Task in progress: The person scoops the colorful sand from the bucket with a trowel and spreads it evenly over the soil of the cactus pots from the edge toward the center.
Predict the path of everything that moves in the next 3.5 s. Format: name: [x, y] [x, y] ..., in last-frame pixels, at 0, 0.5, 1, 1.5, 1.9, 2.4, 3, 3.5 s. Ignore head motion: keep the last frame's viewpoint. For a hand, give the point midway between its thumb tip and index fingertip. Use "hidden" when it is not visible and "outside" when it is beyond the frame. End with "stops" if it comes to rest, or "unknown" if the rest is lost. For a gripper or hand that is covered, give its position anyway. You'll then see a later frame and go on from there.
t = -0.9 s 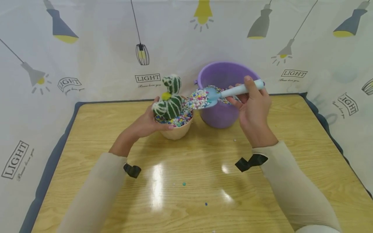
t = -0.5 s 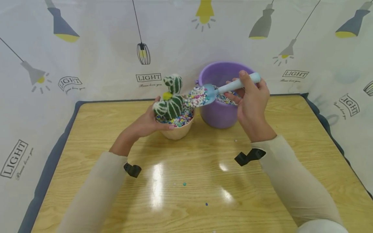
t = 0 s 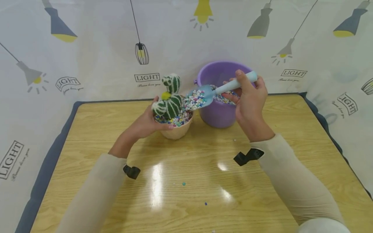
light blue plastic trowel: [216, 91] [215, 93] [216, 87] [211, 82] [204, 79] [200, 77] [229, 55] [241, 62]
left hand: [169, 110] [173, 111] [169, 110] [168, 109] [168, 110] [167, 110] [175, 115] [173, 111]
right hand: [238, 74] [236, 74] [236, 70] [229, 65] [220, 62] [218, 61] [247, 34] [252, 39]

